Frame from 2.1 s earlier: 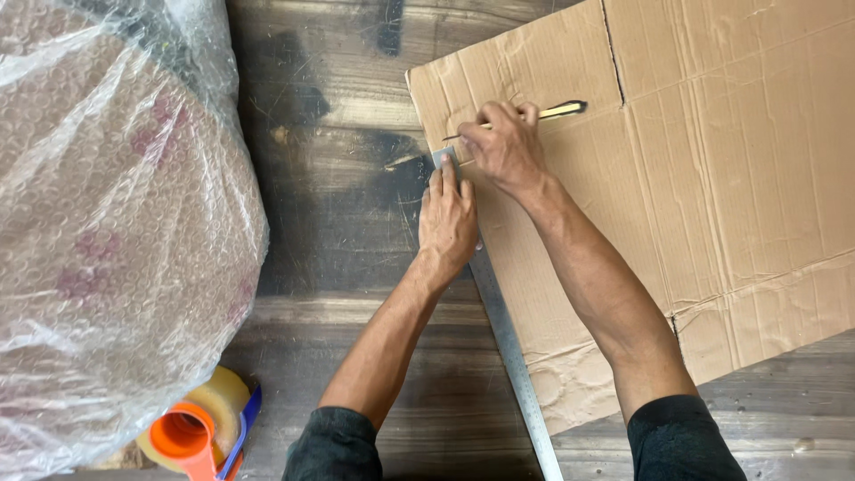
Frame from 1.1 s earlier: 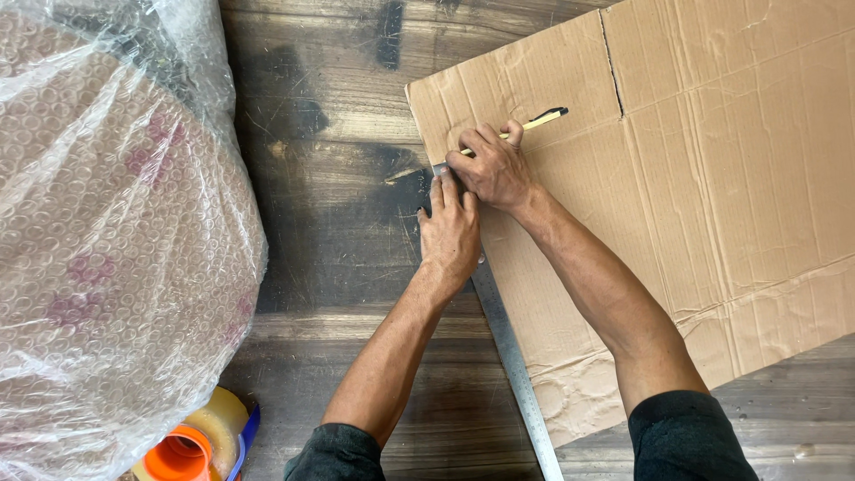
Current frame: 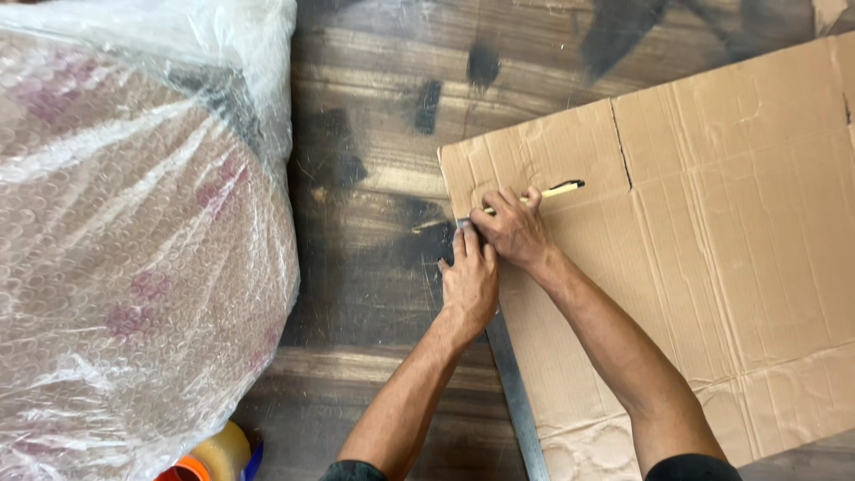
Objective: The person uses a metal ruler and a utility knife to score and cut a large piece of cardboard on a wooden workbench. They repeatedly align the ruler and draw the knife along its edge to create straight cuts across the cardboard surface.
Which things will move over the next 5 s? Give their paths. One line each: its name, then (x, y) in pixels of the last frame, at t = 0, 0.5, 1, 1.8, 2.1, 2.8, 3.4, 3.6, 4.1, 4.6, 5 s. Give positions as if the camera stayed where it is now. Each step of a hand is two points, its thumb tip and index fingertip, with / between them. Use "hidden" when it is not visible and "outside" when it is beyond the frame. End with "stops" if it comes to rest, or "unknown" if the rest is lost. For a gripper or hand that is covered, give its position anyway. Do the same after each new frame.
yellow and black utility knife: (533, 198) (533, 197) (535, 199) (553, 197) (552, 199) (542, 194) (532, 193) (532, 192) (534, 189) (551, 194) (568, 230)
left hand: (487, 271)/(486, 256) (486, 268)/(486, 259) (484, 266)/(483, 256) (485, 274)/(484, 259) (485, 276)/(484, 259) (490, 272)/(492, 259) (493, 310)/(485, 254) stops
right hand: (477, 221)/(480, 220) (476, 220)/(478, 219) (480, 220)/(481, 217) (497, 215)/(495, 215) (497, 217)/(495, 216) (485, 214)/(489, 212) (480, 215)/(482, 214) (479, 215)/(481, 215) (484, 216)/(482, 216) (500, 211)/(501, 212) (521, 214)/(524, 210)

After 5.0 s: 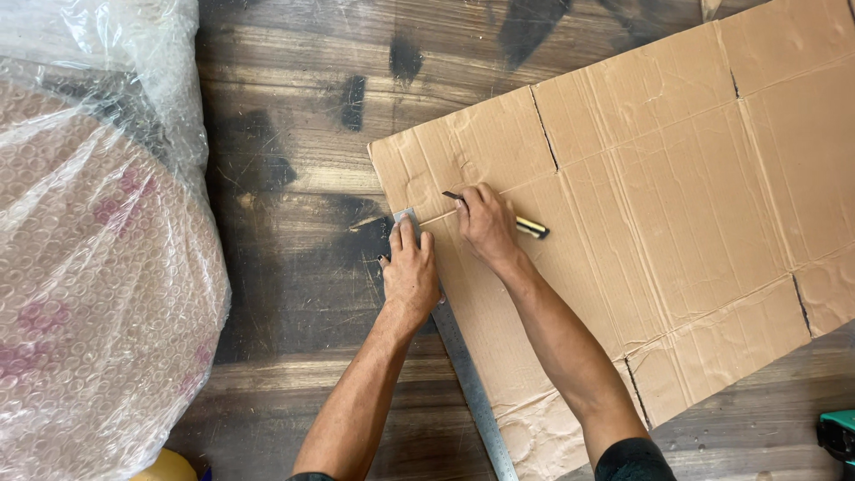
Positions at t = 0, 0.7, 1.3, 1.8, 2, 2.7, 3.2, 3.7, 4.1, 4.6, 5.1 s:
metal ruler: (462, 363) (465, 368) (459, 355) (449, 334) (449, 330) (445, 320) stops
yellow and black utility knife: (502, 216) (483, 256) (482, 254) (477, 249) (475, 248) (469, 239) (468, 238) stops
left hand: (440, 301)/(426, 250) (442, 302)/(426, 241) (436, 287)/(409, 213) (434, 273)/(402, 208) (431, 268)/(399, 218) (430, 309)/(403, 220) (431, 307)/(402, 220) (430, 303)/(401, 218) (427, 300)/(400, 217) (434, 294)/(402, 216) (432, 295)/(402, 216)
right hand: (456, 204)/(459, 200) (441, 234)/(446, 220) (429, 240)/(448, 215) (421, 242)/(444, 214) (418, 238)/(440, 215) (412, 228)/(431, 210) (412, 229)/(431, 209) (411, 225)/(433, 213) (409, 219)/(433, 213) stops

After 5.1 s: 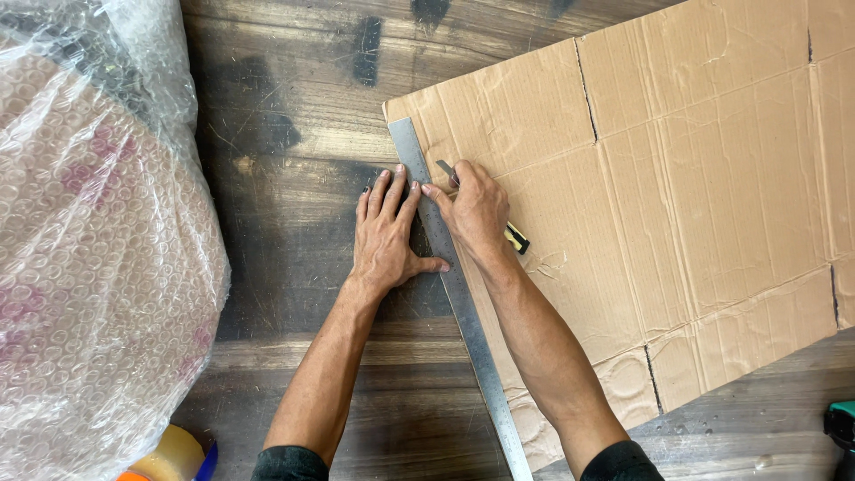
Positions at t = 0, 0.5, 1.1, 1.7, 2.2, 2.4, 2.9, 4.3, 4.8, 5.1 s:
left hand: (448, 274)/(418, 186) (448, 275)/(418, 186) (449, 276)/(417, 187) (437, 280)/(418, 188) (437, 278)/(419, 188) (438, 280)/(419, 188) (439, 277)/(419, 187) (446, 271)/(420, 187) (444, 265)/(414, 182) (431, 233)/(411, 176)

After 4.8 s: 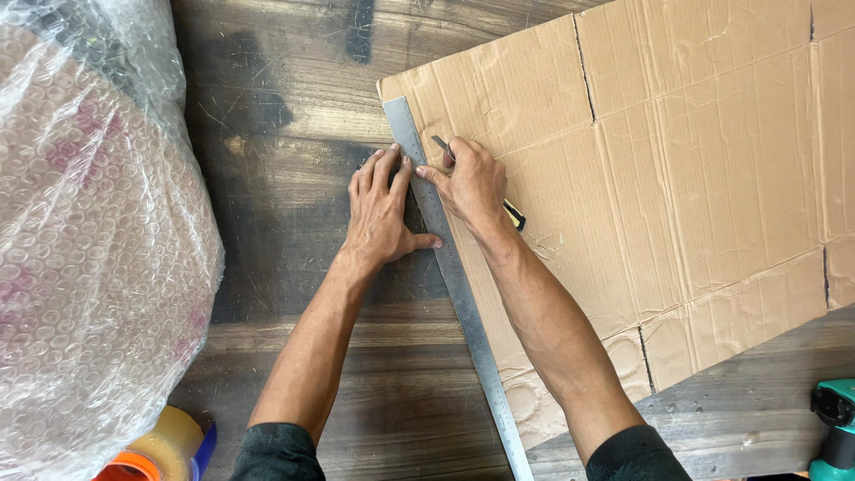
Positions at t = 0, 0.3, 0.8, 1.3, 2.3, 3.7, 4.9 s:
metal ruler: (458, 283) (456, 282) (450, 272) (445, 261) stops
yellow and black utility knife: (482, 186) (484, 187) (472, 163) (469, 68) (460, 67) (463, 64) (486, 71)
left hand: (439, 246)/(409, 162) (426, 215)/(406, 156) (430, 215)/(406, 154) stops
right hand: (421, 171)/(447, 167) (420, 170)/(449, 166) (433, 152)/(450, 153) (397, 87)/(409, 80) (398, 101)/(402, 101) (398, 102)/(399, 100) (423, 98)/(418, 96)

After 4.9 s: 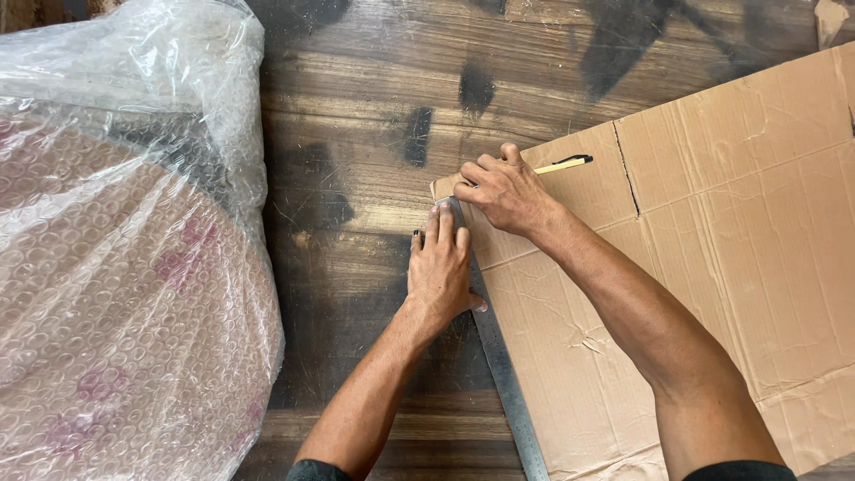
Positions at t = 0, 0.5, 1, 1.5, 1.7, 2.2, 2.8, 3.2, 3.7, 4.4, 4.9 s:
metal ruler: (497, 354) (495, 355) (498, 360) (522, 399) (554, 437) (559, 475) outside outside outside outside outside
yellow and black utility knife: (534, 172) (541, 173) (537, 185) (562, 301) (593, 363) (600, 480) hidden hidden hidden hidden hidden
large flattened cardboard sheet: (721, 294) (721, 294) (721, 294) (721, 294) (721, 294) (721, 294) (721, 294) (798, 309) (826, 419) outside outside
left hand: (482, 312)/(459, 242) (482, 313)/(460, 244) (484, 313)/(459, 243) (496, 322)/(475, 244) (519, 355)/(487, 285) (553, 438)/(521, 401) outside/(539, 471) (531, 458)/(497, 436) (538, 455)/(530, 433) (503, 466)/(490, 446) (505, 452)/(476, 409)
right hand: (474, 195)/(469, 193) (481, 192)/(477, 192) (474, 192)/(481, 190) (509, 266)/(515, 263) (538, 327)/(547, 326) (562, 454)/(578, 442) outside outside outside outside outside

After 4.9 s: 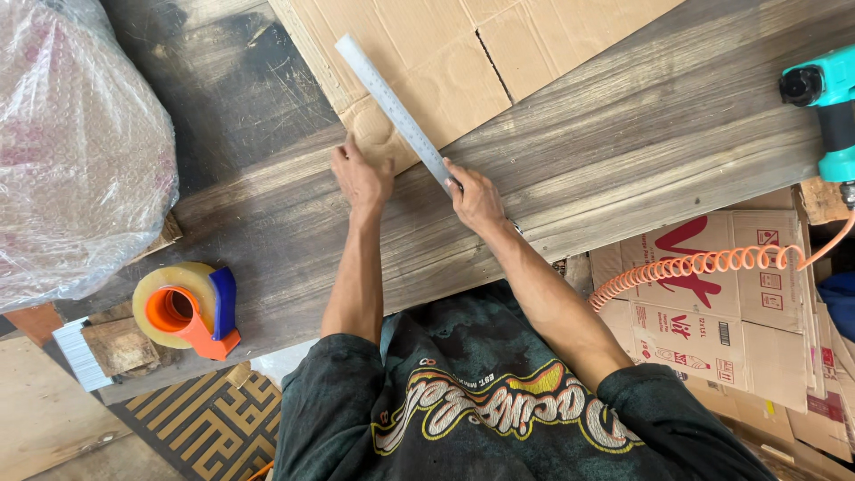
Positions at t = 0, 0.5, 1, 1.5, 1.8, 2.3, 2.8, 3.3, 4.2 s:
metal ruler: (450, 184) (440, 202) (443, 213) (444, 220) (447, 228) (441, 210) (434, 198) stops
yellow and black utility knife: hidden (498, 238) (500, 236) (483, 218) (482, 218) (483, 217) (482, 210) (482, 212) hidden
left hand: (391, 162)/(352, 134) (433, 181)/(395, 130) (440, 201)/(402, 139) (431, 202)/(400, 150) (432, 212)/(410, 163) (436, 210)/(411, 153) stops
right hand: (447, 182)/(443, 162) (451, 216)/(443, 202) (443, 209)/(442, 202) (426, 186)/(428, 173) (423, 185)/(431, 174) stops

